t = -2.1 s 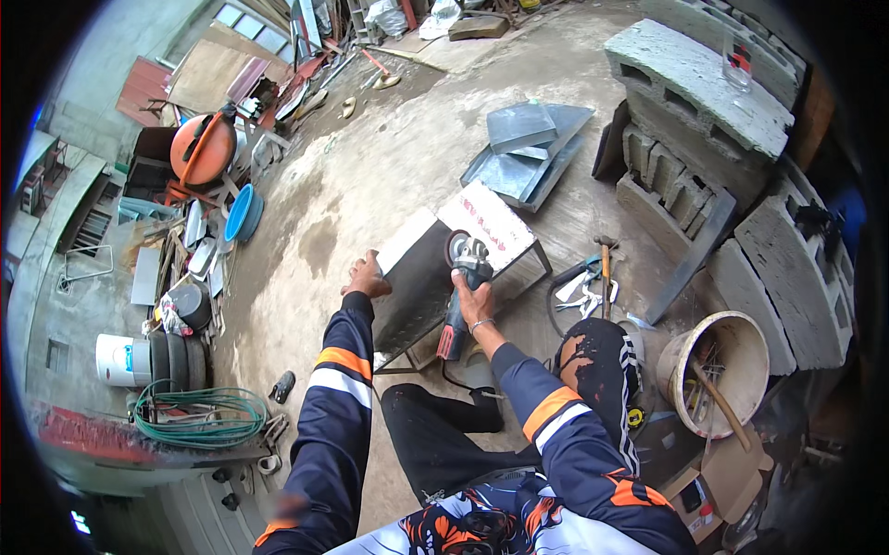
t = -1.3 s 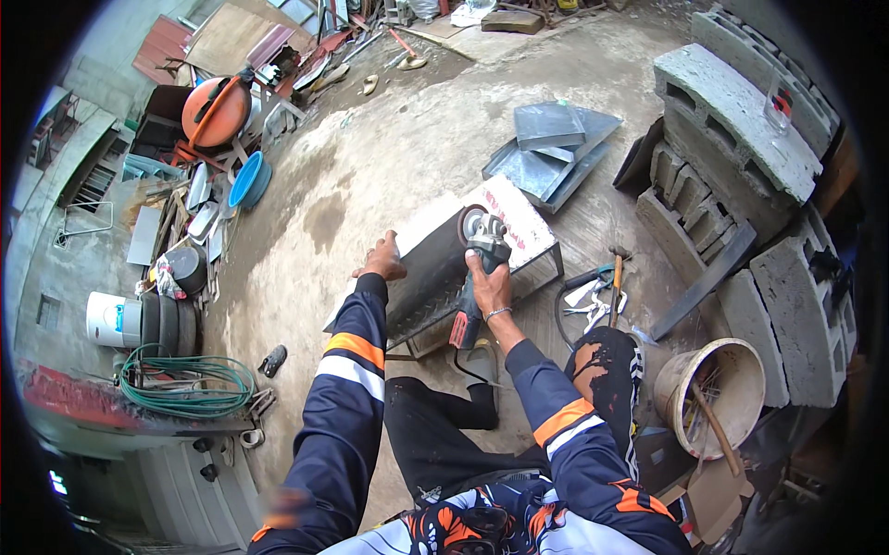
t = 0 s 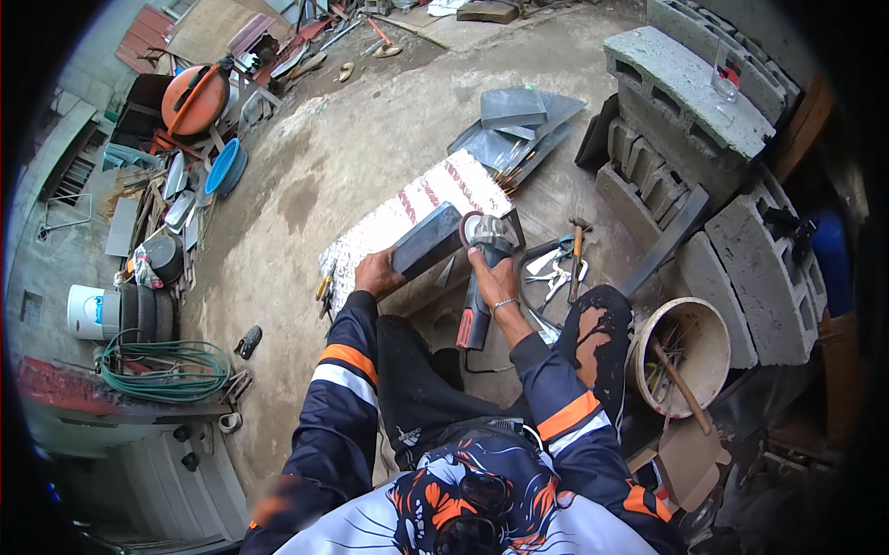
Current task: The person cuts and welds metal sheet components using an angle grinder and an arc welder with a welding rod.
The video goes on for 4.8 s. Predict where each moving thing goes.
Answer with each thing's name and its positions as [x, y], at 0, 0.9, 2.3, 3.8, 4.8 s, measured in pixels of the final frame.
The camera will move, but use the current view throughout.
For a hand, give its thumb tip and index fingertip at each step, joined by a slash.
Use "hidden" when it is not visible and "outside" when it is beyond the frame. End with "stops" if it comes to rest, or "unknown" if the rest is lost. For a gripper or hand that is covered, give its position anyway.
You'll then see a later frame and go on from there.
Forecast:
angle grinder: [483, 275] [490, 272] [479, 265] [480, 265] [479, 246]
folded galvanized sheet metal piece: [414, 257] [416, 253] [412, 255] [398, 256] [396, 254]
left hand: [400, 276]/[398, 251] [404, 280]/[400, 252] [402, 277]/[400, 253] [370, 271]/[375, 241] [367, 269]/[369, 238]
right hand: [469, 252]/[496, 266] [476, 244]/[497, 263] [460, 250]/[495, 252] [471, 237]/[475, 258] [456, 218]/[479, 234]

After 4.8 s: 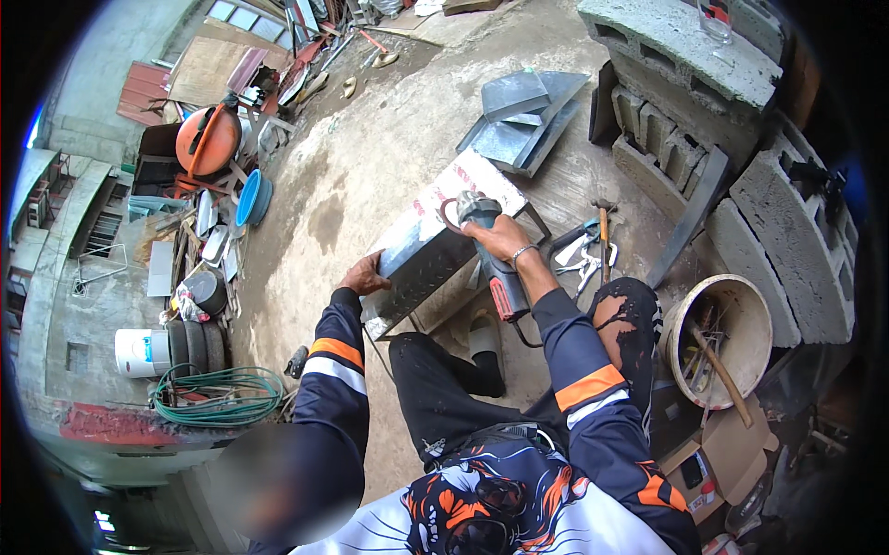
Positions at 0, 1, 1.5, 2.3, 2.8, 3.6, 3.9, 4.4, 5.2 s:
angle grinder: [492, 250] [492, 243] [495, 213] [487, 215] [485, 215] [490, 218] [489, 230] [516, 253] [511, 264]
right hand: [463, 227]/[492, 237] [464, 228]/[492, 226] [465, 215]/[495, 193] [459, 216]/[487, 190] [459, 218]/[487, 191] [463, 216]/[496, 194] [458, 227]/[492, 205] [487, 241]/[518, 237] [482, 256]/[510, 249]

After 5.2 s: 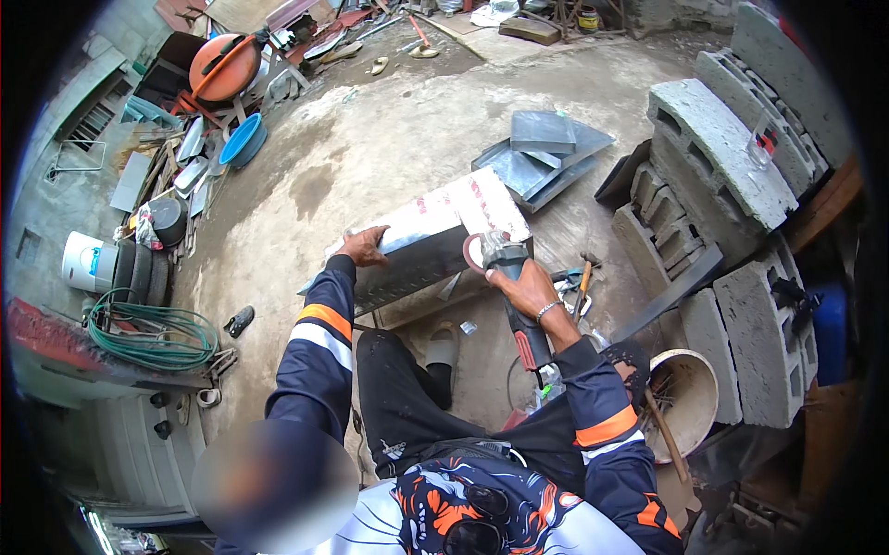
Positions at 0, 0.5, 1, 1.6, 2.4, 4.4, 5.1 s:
angle grinder: [514, 290] [504, 284] [505, 279] [515, 290] [525, 307] [496, 275] [531, 261]
left hand: [386, 265]/[386, 227] [384, 269]/[386, 232] [386, 269]/[390, 233] [391, 272]/[395, 237] [392, 270]/[397, 237] [375, 284]/[380, 260] [384, 288]/[383, 263]
right hand: [492, 274]/[514, 275] [480, 265]/[510, 266] [481, 269]/[516, 257] [492, 284]/[528, 272] [499, 300]/[533, 283] [483, 252]/[496, 274] [524, 228]/[528, 248]

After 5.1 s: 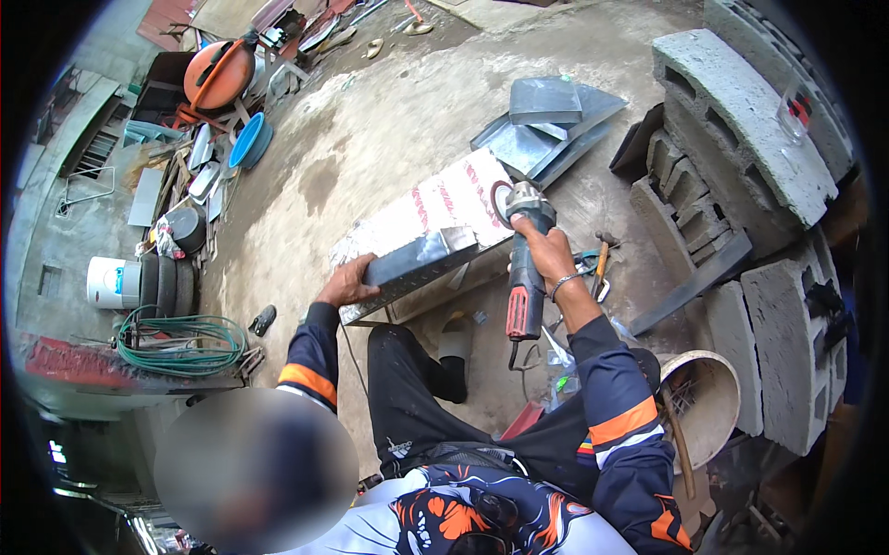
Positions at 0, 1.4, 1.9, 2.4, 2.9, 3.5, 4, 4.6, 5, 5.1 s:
angle grinder: [525, 255] [566, 263] [576, 260] [566, 248] [538, 257] [511, 248] [508, 242] [498, 239] [496, 233] [500, 232]
folded galvanized sheet metal piece: [406, 271] [432, 291] [421, 275] [416, 214] [426, 218] [425, 224] stops
left hand: [375, 291]/[373, 265] [424, 265]/[416, 258] [382, 234]/[376, 233] [363, 199]/[378, 178] [411, 214]/[396, 187] [400, 225]/[396, 201] stops
right hand: [514, 220]/[522, 241] [556, 225]/[560, 248] [564, 215]/[567, 238] [567, 208]/[564, 229] [531, 221]/[534, 243] [504, 216]/[506, 237] [494, 206]/[502, 226] [487, 200]/[495, 220] stops

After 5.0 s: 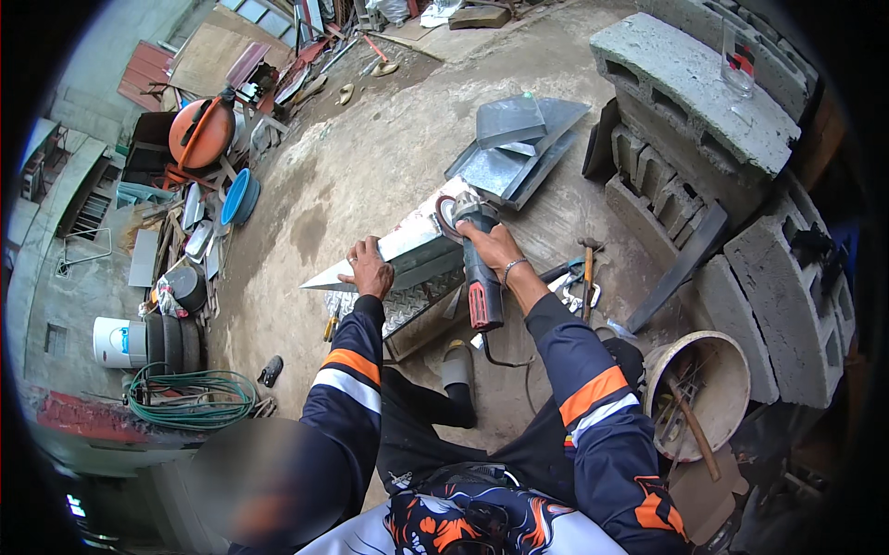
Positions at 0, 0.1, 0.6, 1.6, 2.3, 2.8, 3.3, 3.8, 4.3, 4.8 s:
right hand: [462, 228]/[475, 243] [464, 226]/[476, 242] [460, 225]/[480, 246] [456, 226]/[482, 242] [464, 237]/[489, 254] [460, 234]/[485, 248] [455, 234]/[480, 240] [456, 236]/[483, 239] [465, 237]/[488, 249] [458, 236]/[481, 250]

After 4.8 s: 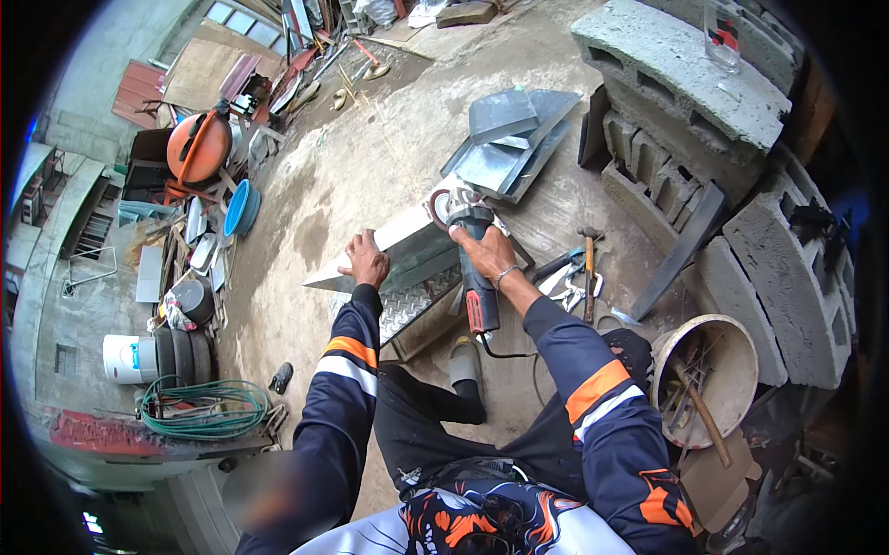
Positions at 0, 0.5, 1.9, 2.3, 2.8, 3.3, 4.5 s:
angle grinder: [475, 255] [489, 255] [485, 248] [506, 296] [498, 312] [493, 300] [487, 289]
folded galvanized sheet metal piece: [406, 254] [415, 255] [413, 255] [409, 265] [412, 273] [419, 281] [422, 286]
left hand: [381, 257]/[376, 233] [384, 262]/[380, 238] [385, 263]/[381, 241] [392, 267]/[388, 247] [391, 274]/[388, 264] [404, 283]/[397, 270] [405, 282]/[401, 277]
right hand: [452, 234]/[477, 246] [462, 229]/[481, 244] [457, 230]/[490, 227] [477, 301]/[511, 278] [470, 318]/[503, 291] [465, 303]/[500, 283] [462, 295]/[495, 273]

